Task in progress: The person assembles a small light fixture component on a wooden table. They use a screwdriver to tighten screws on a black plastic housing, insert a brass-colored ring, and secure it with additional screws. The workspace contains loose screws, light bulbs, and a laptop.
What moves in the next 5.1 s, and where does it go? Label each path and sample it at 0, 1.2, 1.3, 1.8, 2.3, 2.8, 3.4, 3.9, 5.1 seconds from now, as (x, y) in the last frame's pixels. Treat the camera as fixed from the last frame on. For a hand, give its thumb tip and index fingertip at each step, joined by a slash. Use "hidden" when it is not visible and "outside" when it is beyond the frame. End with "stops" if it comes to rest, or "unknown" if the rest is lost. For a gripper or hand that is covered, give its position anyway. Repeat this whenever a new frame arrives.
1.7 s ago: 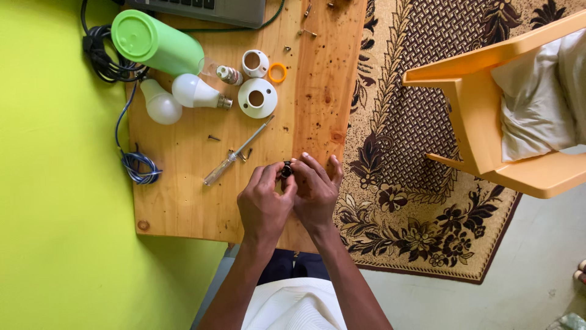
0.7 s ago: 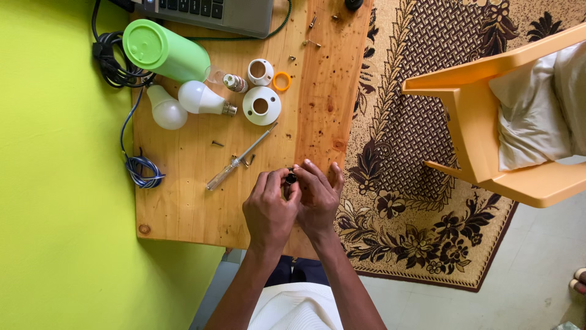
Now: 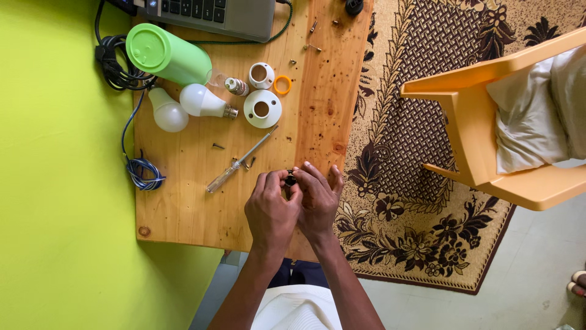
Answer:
clear-handled screwdriver: (237, 164) (238, 200) (254, 218) (268, 235) (278, 222) (280, 218) (285, 216) (281, 208) (286, 205)
left hand: (292, 183)/(285, 176) (226, 226)/(222, 206) (244, 240)/(238, 219) (268, 248)/(261, 234) (276, 236)/(271, 223) (277, 233)/(273, 220) (276, 243)/(286, 223) (270, 233)/(277, 222) (275, 224)/(283, 213)

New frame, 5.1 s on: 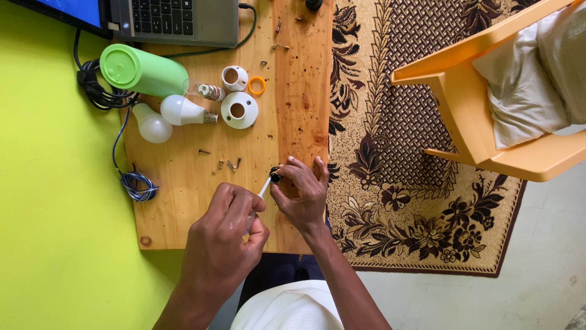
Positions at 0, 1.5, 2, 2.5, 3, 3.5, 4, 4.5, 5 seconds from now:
clear-handled screwdriver: (258, 199) (253, 205) (254, 204) (255, 203) (252, 201) (253, 201) (267, 196) (270, 195) (268, 201)
left hand: (251, 219)/(255, 207) (247, 220)/(242, 212) (249, 219)/(243, 209) (248, 220)/(245, 209) (249, 213)/(241, 204) (249, 212)/(241, 203) (260, 221)/(262, 207) (262, 226)/(266, 214) (266, 210)/(264, 187)

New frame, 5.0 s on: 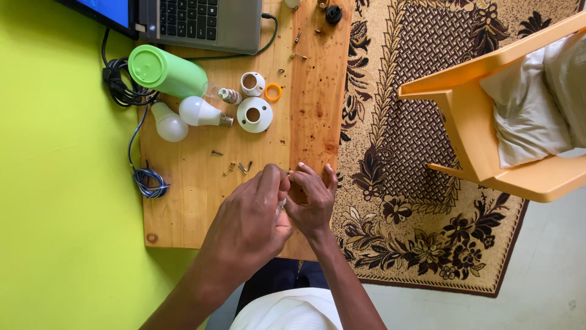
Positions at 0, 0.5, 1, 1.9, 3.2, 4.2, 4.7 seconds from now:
left hand: (279, 212)/(278, 190) (273, 211)/(276, 202) (287, 207)/(275, 197) (287, 218)/(276, 221) (291, 219)/(283, 211) (276, 201)/(275, 205) (272, 211)/(277, 206)
right hand: (282, 190)/(290, 179) (280, 190)/(289, 178) (273, 199)/(290, 179) (284, 189)/(291, 177) stops

